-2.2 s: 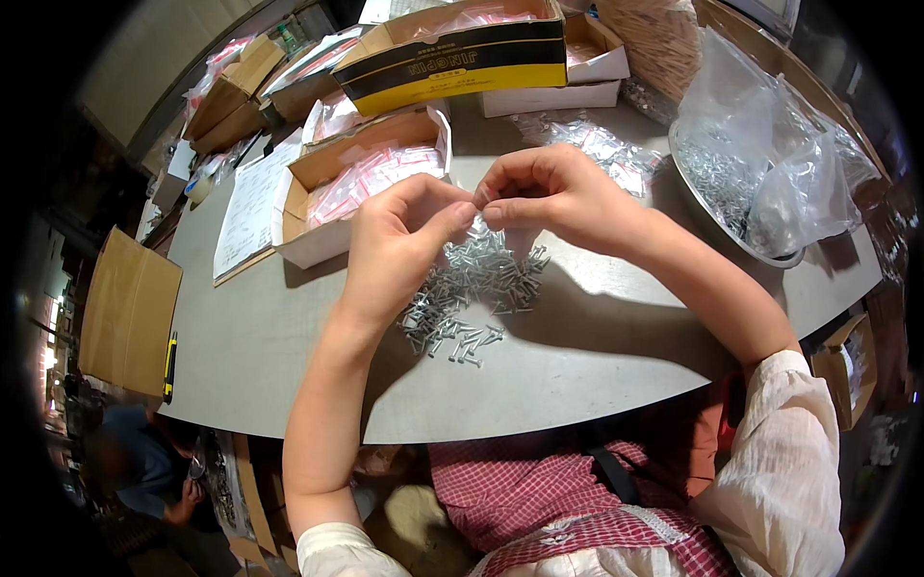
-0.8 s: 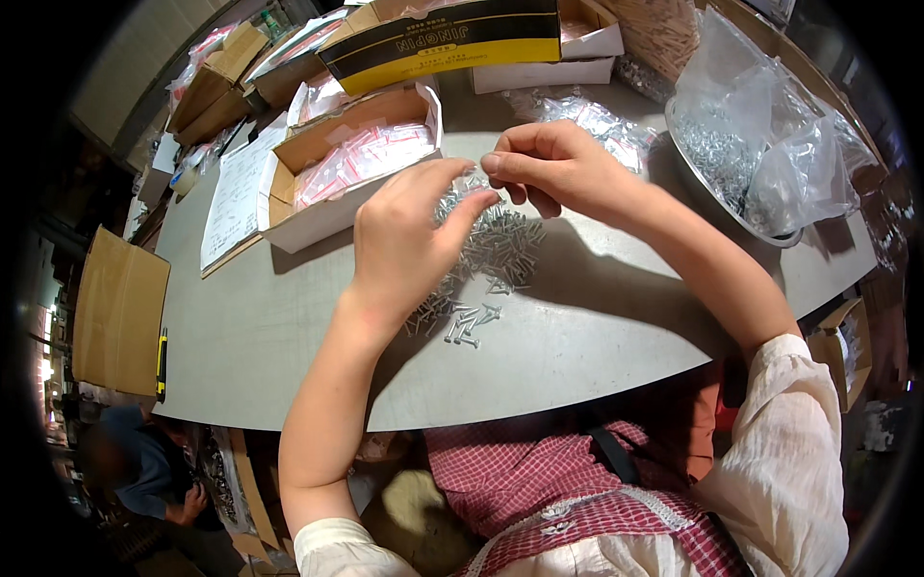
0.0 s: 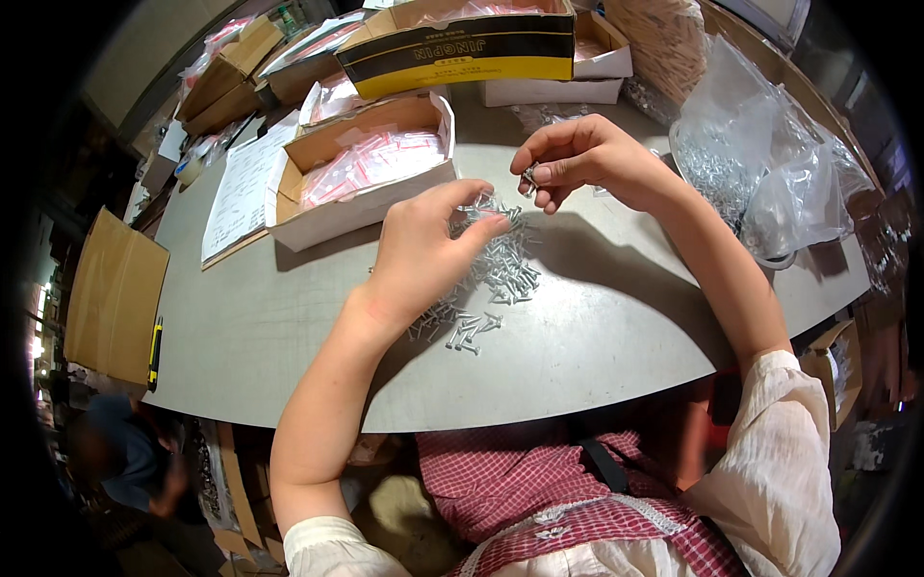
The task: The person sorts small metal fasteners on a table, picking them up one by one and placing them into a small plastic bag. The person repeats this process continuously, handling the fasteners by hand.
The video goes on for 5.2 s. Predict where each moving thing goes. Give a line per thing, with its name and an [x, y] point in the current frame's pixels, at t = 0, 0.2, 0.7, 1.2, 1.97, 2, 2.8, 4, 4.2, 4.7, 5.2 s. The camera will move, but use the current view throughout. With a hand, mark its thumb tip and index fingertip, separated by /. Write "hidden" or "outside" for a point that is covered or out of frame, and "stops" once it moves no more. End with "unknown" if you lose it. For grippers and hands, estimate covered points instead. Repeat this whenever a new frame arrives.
small clear zip bag: [476, 211] [477, 211] [481, 211] [494, 216] [493, 218] [493, 219] [491, 245] hidden hidden hidden hidden
small clear zip bag: hidden hidden hidden hidden hidden hidden hidden [347, 128] [443, 174] [500, 223] [500, 236]
pinch of small silver screws: [530, 180] [522, 172] [522, 162] [500, 202] hidden hidden [494, 238] hidden hidden hidden hidden
left hand: [499, 224]/[484, 193] [502, 223]/[485, 190] [507, 224]/[486, 193] [503, 227]/[502, 195] [506, 226]/[496, 186] [507, 225]/[497, 185] [482, 211]/[481, 220] [342, 135]/[337, 140] [424, 154]/[436, 154] [487, 198]/[485, 201] [505, 212]/[494, 228]
right hand: [535, 172]/[519, 173] [528, 167]/[513, 160] [525, 161]/[515, 148] [521, 194]/[493, 181] [523, 202]/[506, 193] [522, 202]/[504, 197] [493, 208]/[498, 217] [511, 125]/[509, 140] [506, 167]/[496, 126] [507, 202]/[511, 206] [499, 238]/[528, 230]

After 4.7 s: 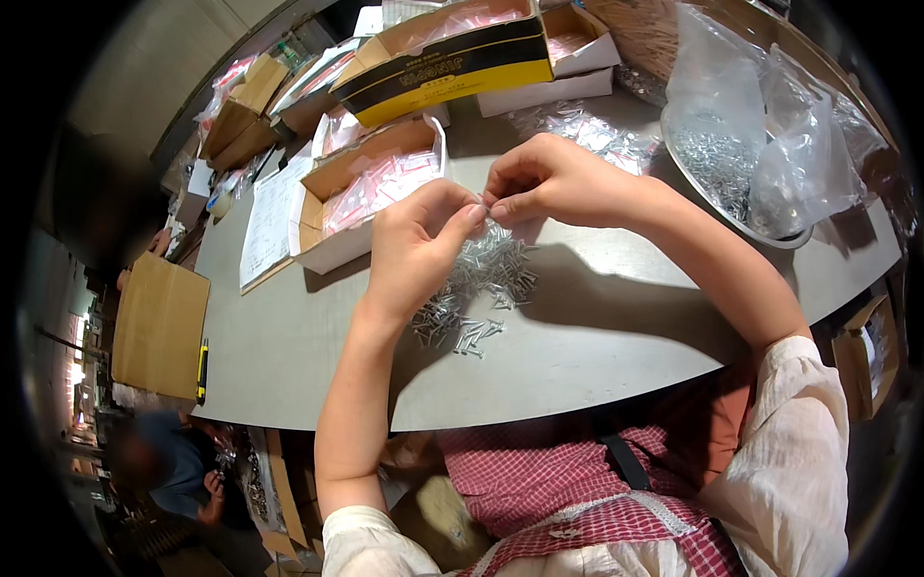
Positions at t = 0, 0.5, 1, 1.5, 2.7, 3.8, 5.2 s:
small clear zip bag: [491, 234] [488, 247] [481, 238] [489, 236] [485, 254] [454, 196] [486, 216]
left hand: [476, 212]/[476, 215] [489, 225]/[485, 239] [468, 215]/[471, 210] [481, 219]/[484, 220] [488, 224]/[490, 241] [471, 212]/[447, 183] [501, 230]/[494, 198]
right hand: [494, 214]/[500, 216] [484, 250]/[515, 238] [485, 229]/[497, 218] [490, 236]/[516, 226] [487, 241]/[519, 241] [529, 214]/[522, 206] [510, 199]/[486, 185]

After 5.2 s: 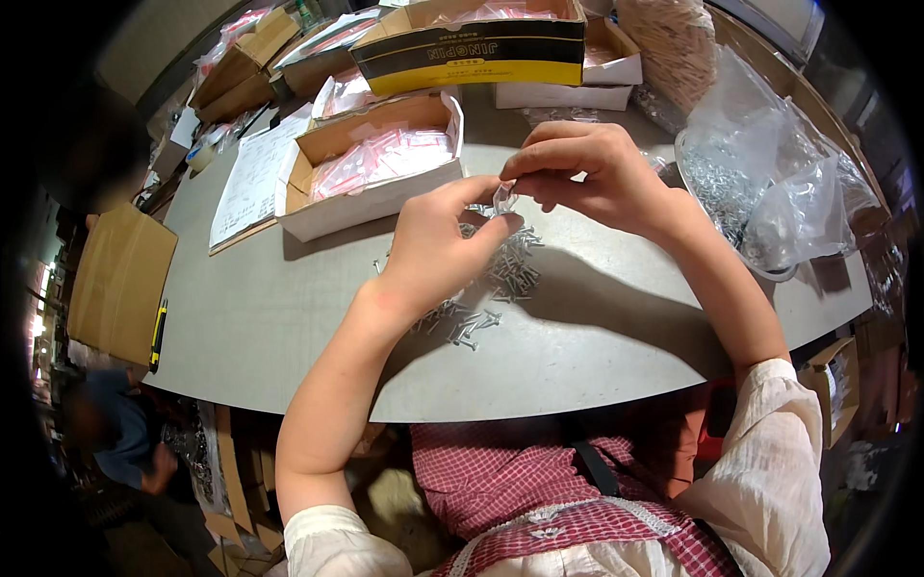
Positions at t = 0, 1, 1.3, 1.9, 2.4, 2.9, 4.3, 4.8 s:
small clear zip bag: [500, 203] [502, 217] [508, 235] hidden hidden hidden hidden hidden
small clear zip bag: hidden hidden hidden hidden [348, 125] [483, 185] [506, 221] [501, 234]
pinch of small silver screws: [510, 190] [504, 224] [508, 238] hidden hidden hidden hidden hidden
left hand: [514, 220]/[509, 187] [496, 196]/[492, 201] [493, 211]/[489, 215] [356, 151]/[335, 153] [349, 116]/[361, 111] [453, 152]/[475, 160] [504, 207]/[505, 226] [500, 203]/[492, 215]
right hand: [531, 190]/[510, 172] [514, 209]/[504, 181] [503, 212]/[509, 213] [565, 83]/[553, 100] [514, 140]/[504, 151] [504, 177]/[499, 181] [512, 195]/[517, 214] [510, 220]/[519, 230]

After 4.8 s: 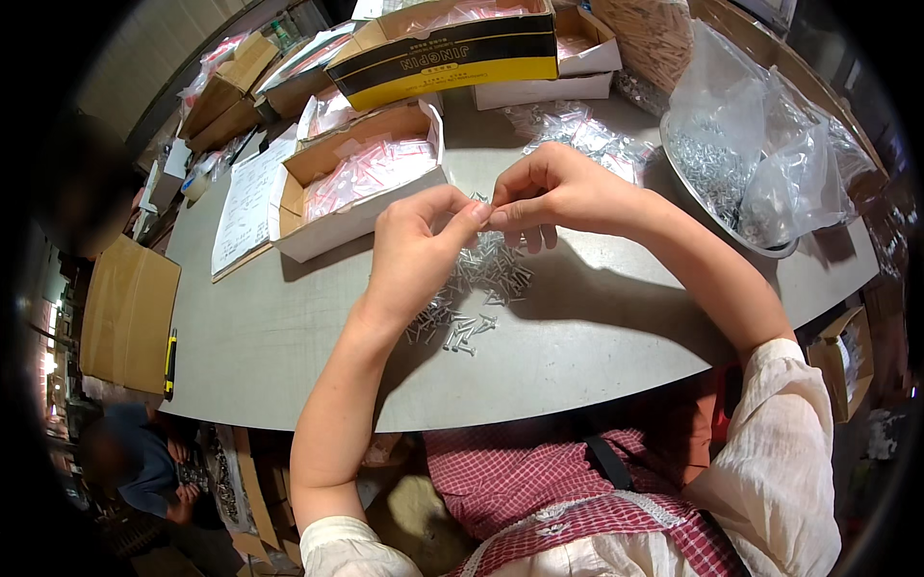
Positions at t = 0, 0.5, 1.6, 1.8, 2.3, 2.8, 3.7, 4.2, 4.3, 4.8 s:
small clear zip bag: [488, 238] [485, 223] [462, 208] [471, 210] [491, 220] [480, 210] [489, 245] [512, 133] hidden hidden
small clear zip bag: hidden hidden hidden hidden hidden hidden hidden hidden [429, 209] [462, 218]
pinch of small silver screws: hidden hidden [508, 220] [509, 193] [501, 204] hidden hidden hidden hidden hidden
left hand: [484, 208]/[479, 220] [485, 223]/[468, 233] [480, 217]/[456, 197] [489, 221]/[470, 198] [510, 237]/[495, 212] [498, 221]/[492, 199] [481, 220]/[478, 231] [436, 173]/[457, 185] [417, 166]/[452, 169] [440, 163]/[470, 143]
right hand: [495, 224]/[507, 232] [501, 202]/[517, 187] [517, 229]/[509, 225] [512, 188]/[504, 191] [504, 190]/[493, 186] [525, 186]/[503, 171] [488, 222]/[497, 223] [514, 119]/[537, 140] [519, 118]/[540, 134] [473, 192]/[468, 212]

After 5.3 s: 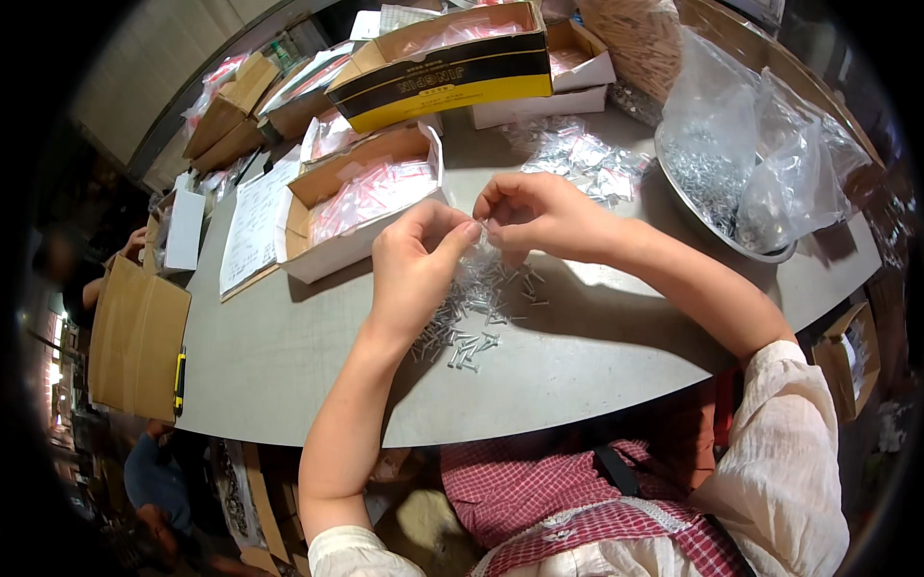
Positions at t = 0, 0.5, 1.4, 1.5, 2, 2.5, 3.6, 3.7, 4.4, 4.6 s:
small clear zip bag: [481, 245] [477, 239] [512, 236] [509, 226] [485, 220] [503, 239] [476, 243] [473, 242] [472, 234] [480, 236]
left hand: [476, 226]/[470, 231] [468, 218]/[462, 217] [501, 237]/[490, 252] [496, 238]/[480, 237] [505, 230]/[478, 194] [506, 237]/[518, 233] [489, 243]/[478, 208] [489, 241]/[476, 209] [485, 240]/[476, 217] [495, 247]/[489, 221]
right hand: [488, 233]/[491, 234] [493, 245]/[518, 244] [516, 229]/[535, 228] [516, 216]/[534, 208] [506, 200]/[508, 187] [511, 248]/[515, 213] [511, 229]/[496, 225] [512, 227]/[494, 220] [564, 243]/[566, 233] [534, 224]/[532, 213]

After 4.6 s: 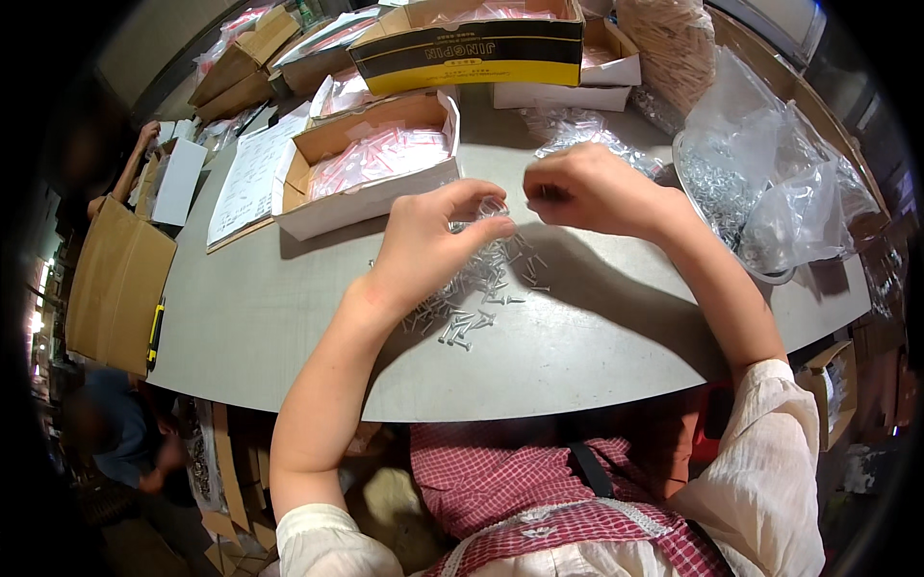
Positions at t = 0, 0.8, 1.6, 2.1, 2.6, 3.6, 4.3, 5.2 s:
small clear zip bag: [488, 212] [502, 213] [534, 125] hidden hidden hidden hidden hidden
small clear zip bag: hidden hidden hidden [365, 118] [498, 186] [489, 191] [499, 223] [462, 184]
left hand: [502, 226]/[498, 199] [490, 197]/[493, 200] [418, 132]/[408, 148] [361, 117]/[363, 118] [504, 178]/[508, 181] [474, 177]/[477, 177] [497, 202]/[496, 217] [477, 187]/[462, 163]
right hand: [544, 208]/[543, 197] [516, 205]/[516, 191] [543, 98]/[556, 132] [522, 119]/[531, 141] [510, 148]/[514, 151] [500, 193]/[514, 202] [507, 202]/[535, 218] [504, 277]/[509, 231]

